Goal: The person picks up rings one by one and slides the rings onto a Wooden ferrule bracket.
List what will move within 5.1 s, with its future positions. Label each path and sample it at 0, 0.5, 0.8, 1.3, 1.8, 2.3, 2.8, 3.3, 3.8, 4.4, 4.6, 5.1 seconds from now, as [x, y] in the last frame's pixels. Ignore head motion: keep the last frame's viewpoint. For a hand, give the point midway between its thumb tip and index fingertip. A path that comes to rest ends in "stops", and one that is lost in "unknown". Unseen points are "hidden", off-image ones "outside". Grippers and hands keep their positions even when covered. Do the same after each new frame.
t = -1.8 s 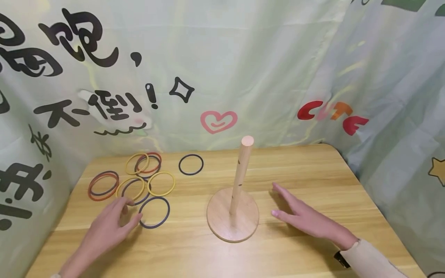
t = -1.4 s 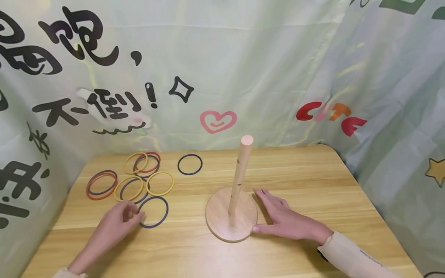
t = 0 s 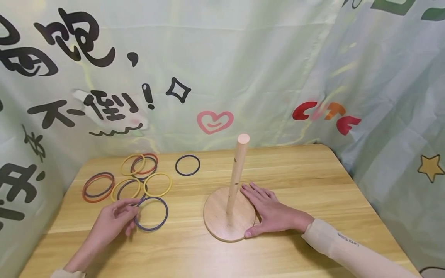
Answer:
blue plastic ring: [151, 214] [157, 203] [164, 192] [179, 170] [213, 146] [236, 152] [235, 175] [232, 197] [229, 210] stops
left hand: [142, 206] [147, 196] [152, 186] [164, 162] [193, 137] [218, 143] [223, 166] [222, 191] [220, 203] [221, 204] [216, 203] [179, 202]

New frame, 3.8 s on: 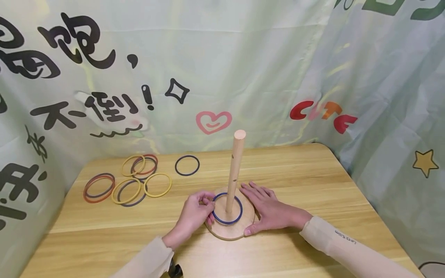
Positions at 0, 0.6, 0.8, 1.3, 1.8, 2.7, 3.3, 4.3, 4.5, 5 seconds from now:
yellow plastic ring: [157, 185] [157, 185] [157, 185] [157, 185] [157, 185] [165, 189] [170, 188] [190, 179] [194, 167] [213, 141]
left hand: [219, 202] [220, 203] [215, 202] [178, 201] [163, 196] [168, 190] [168, 187] [179, 163] [181, 154] [197, 129]

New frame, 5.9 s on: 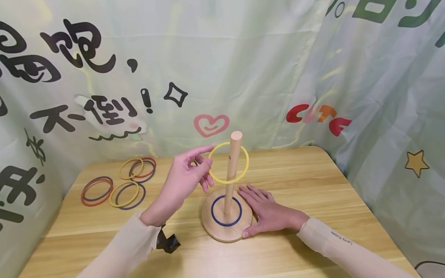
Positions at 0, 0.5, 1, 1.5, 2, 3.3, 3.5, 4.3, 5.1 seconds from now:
yellow plastic ring: [228, 163] [226, 185] [226, 204] [227, 210] stops
blue plastic ring: [185, 168] [185, 168] [185, 168] [185, 168] [185, 168] [184, 173] [181, 173] [185, 173] [198, 136]
left hand: [218, 154] [217, 177] [220, 197] [221, 202] [216, 200] [190, 183] [191, 178] [177, 165] [185, 123]

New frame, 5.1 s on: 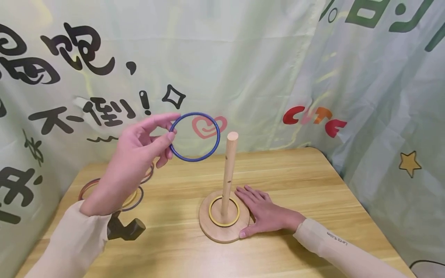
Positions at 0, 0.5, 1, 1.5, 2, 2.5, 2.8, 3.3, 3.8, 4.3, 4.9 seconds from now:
blue plastic ring: [195, 137] [222, 140] [229, 175] [227, 198] [225, 207] stops
left hand: [182, 124] [210, 128] [221, 164] [221, 188] [219, 199] [217, 202] [216, 202] [195, 203] [158, 198] [133, 198] [129, 200]

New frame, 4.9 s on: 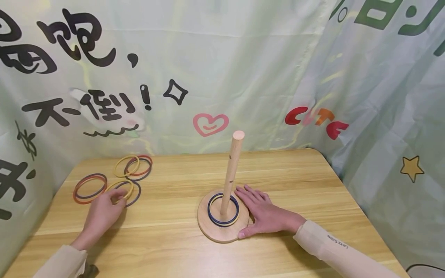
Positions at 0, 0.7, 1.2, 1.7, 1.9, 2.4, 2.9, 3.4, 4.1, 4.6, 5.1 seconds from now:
yellow plastic ring: [118, 192] [130, 180] [162, 172] [195, 146] [210, 134] [226, 143] [227, 173] [227, 191] [223, 206] stops
left hand: [127, 197] [119, 174] [152, 160] [182, 132] [193, 121] [214, 129] [217, 161] [219, 182] [217, 198] [212, 200] [189, 199]

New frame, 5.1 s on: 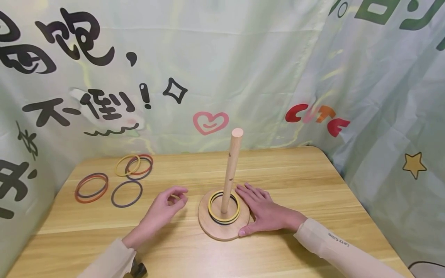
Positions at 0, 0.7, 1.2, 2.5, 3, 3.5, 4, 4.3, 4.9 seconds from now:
blue plastic ring: [127, 194] [127, 194] [126, 194] [167, 192] [181, 162] [202, 134] [223, 139] [230, 150] [231, 182]
left hand: [190, 197] [152, 196] [136, 205] [159, 180] [166, 150] [186, 123] [208, 128] [214, 137] [220, 171]

